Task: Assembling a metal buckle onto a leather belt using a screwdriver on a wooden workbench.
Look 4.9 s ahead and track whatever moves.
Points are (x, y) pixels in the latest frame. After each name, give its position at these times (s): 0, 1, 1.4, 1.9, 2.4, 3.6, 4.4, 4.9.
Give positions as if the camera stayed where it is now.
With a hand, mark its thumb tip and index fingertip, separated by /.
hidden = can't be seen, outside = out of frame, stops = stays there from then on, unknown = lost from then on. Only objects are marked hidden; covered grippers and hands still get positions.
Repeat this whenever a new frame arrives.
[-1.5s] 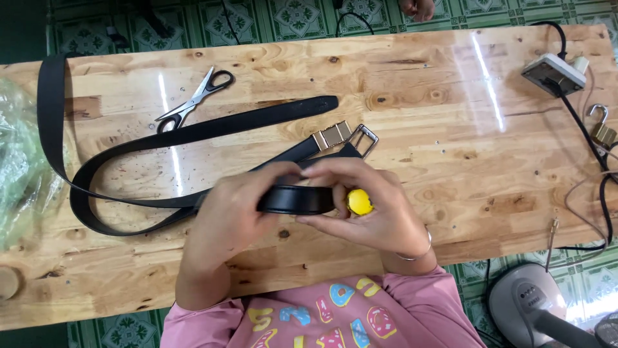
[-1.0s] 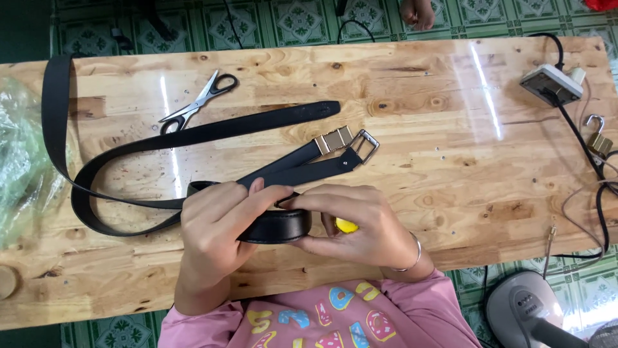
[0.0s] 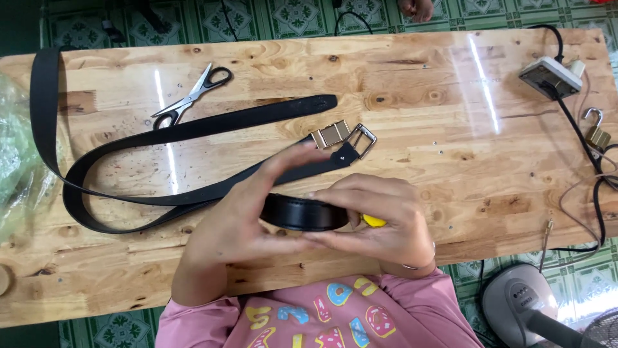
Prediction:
black leather belt with dark buckle: (301, 213) (315, 247) (251, 219) (258, 266) (213, 246) (102, 199) (103, 216) (69, 225)
yellow and red screwdriver: (374, 219) (377, 227) (367, 223) hidden hidden (330, 185) (314, 212) (309, 199)
left hand: (319, 247)/(316, 151) (315, 278)/(337, 237) (230, 262)/(279, 212) (230, 308)/(282, 254) (146, 280)/(247, 244) (52, 177)/(89, 209) outside/(38, 223) (12, 216)/(49, 236)
right hand: (310, 233)/(314, 202) (323, 265)/(313, 228) (310, 254)/(306, 189) (276, 238)/(288, 235) (262, 263)/(276, 250) (295, 218)/(278, 163) (263, 232)/(253, 198) (258, 231)/(249, 179)

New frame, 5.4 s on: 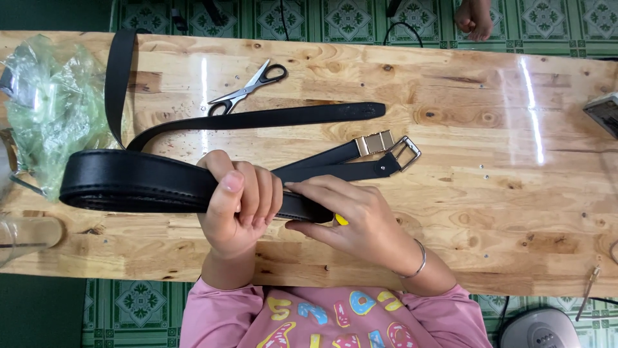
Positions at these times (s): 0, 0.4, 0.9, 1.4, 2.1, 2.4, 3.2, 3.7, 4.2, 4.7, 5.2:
black leather belt with dark buckle: (198, 189) (184, 193) (190, 192) (178, 198) (177, 172) (170, 179) (167, 181) (183, 183) (212, 175) (230, 170) (239, 167)
yellow and red screwdriver: (342, 218) (340, 215) (348, 211) (355, 210) (337, 197) (336, 196) (344, 191) (352, 181) (343, 176) (344, 179) (342, 193)
left hand: (238, 174)/(234, 202) (229, 179)/(225, 207) (211, 207)/(236, 205) (122, 234)/(196, 194) (103, 185)/(182, 165) (96, 204)/(182, 173) (148, 181)/(176, 166) (160, 196)/(187, 169) (250, 177)/(247, 155) (266, 175)/(268, 158) (246, 147)/(253, 159)
right hand: (294, 219)/(289, 186) (293, 224)/(287, 185) (294, 219)/(290, 191) (300, 225)/(294, 191) (287, 215)/(283, 175) (287, 213)/(282, 177) (295, 206)/(293, 176) (304, 203)/(306, 174) (301, 193)/(298, 171) (307, 205)/(305, 185) (302, 228)/(289, 179)

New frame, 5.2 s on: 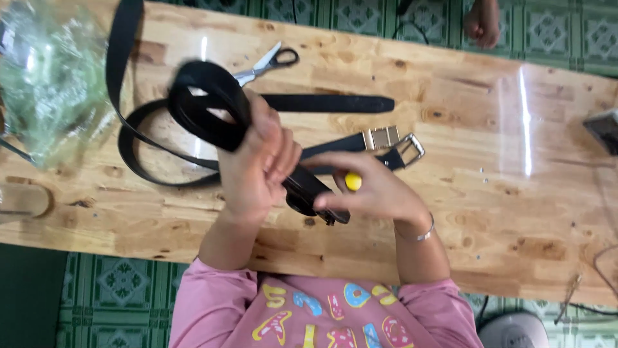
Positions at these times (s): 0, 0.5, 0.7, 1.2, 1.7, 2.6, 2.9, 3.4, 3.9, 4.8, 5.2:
black leather belt with dark buckle: (253, 143) (280, 149) (279, 144) (287, 146) (308, 136) (319, 173) (313, 251) (311, 153) (162, 161) (164, 181) (179, 196)
yellow and red screwdriver: (352, 181) (334, 198) (334, 197) (350, 197) (424, 199) (452, 222) (416, 246) (380, 212) (428, 184) (405, 148) (432, 177)
left hand: (267, 121)/(271, 135) (290, 90)/(272, 117) (289, 91)/(272, 121) (296, 99)/(284, 100) (251, 71)/(272, 53) (274, 196)/(306, 123) (386, 280)/(439, 222) (356, 186)/(358, 148) (205, 149)/(195, 127) (191, 179)/(169, 129) (249, 206)/(236, 148)
right hand: (310, 213)/(299, 162) (304, 227)/(290, 217) (299, 222)/(296, 220) (308, 209)/(335, 203) (334, 188)/(340, 174) (350, 217)/(368, 217) (380, 242)/(372, 232) (336, 212)/(368, 216) (463, 156)/(451, 174) (409, 101)/(404, 122) (414, 155)/(415, 174)

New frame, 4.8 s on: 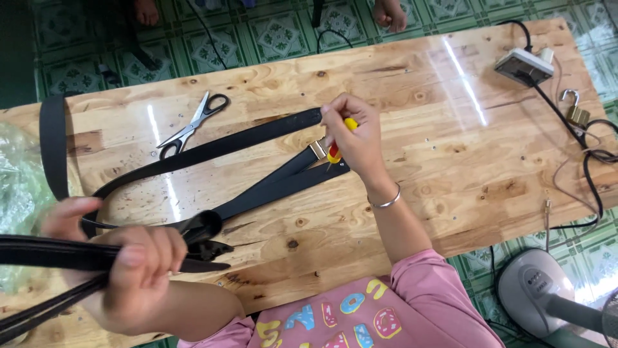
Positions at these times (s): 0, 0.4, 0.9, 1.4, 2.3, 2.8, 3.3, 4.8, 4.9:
black leather belt with dark buckle: (106, 261) (120, 267) (250, 182) (273, 186) (288, 192) (293, 201) (308, 213) (335, 164) (334, 160)
yellow and red screwdriver: (338, 147) (372, 163) (382, 164) (392, 153) (332, 191) (348, 179) (361, 179) (386, 156) (387, 155)
left hand: (133, 249)/(95, 212) (195, 253)/(165, 206) (282, 180)/(285, 152) (286, 175)/(291, 162) (277, 156)/(297, 178) (293, 168)/(307, 192) (307, 186)/(319, 215) (304, 187)/(313, 164) (293, 178)/(309, 158)
right hand: (325, 106)/(328, 125) (349, 150)/(357, 166) (371, 146)/(369, 161) (400, 122)/(401, 130) (314, 156)/(306, 149) (331, 153)/(326, 143) (340, 163)/(334, 154) (388, 116)/(381, 119) (390, 115)/(383, 117)

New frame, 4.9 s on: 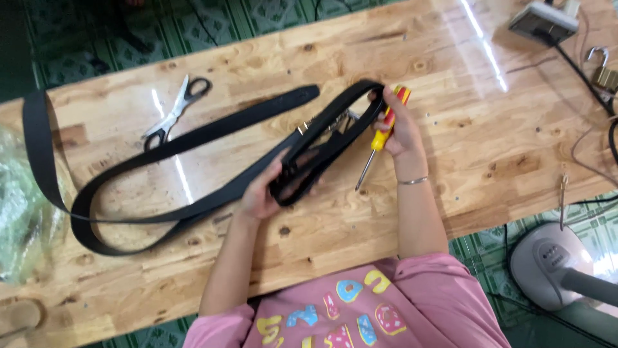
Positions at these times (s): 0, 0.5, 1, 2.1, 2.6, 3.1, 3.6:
black leather belt with dark buckle: (325, 143) (331, 108) (370, 69) (385, 77) stops
yellow and red screwdriver: (382, 135) (395, 128) (420, 125) (436, 130) (374, 109) (377, 110) (393, 130)
left hand: (280, 166)/(297, 144) (261, 120)/(277, 110) (316, 48)/(317, 54) (328, 43)/(327, 34) (315, 147)/(297, 124) (310, 142)/(311, 127) (335, 166)/(324, 150)
right hand: (384, 91)/(377, 94) (401, 79)/(392, 79) (433, 80)/(431, 84) (453, 85)/(448, 80) (418, 83)/(395, 96) (424, 86)/(401, 97) (441, 111)/(420, 114)

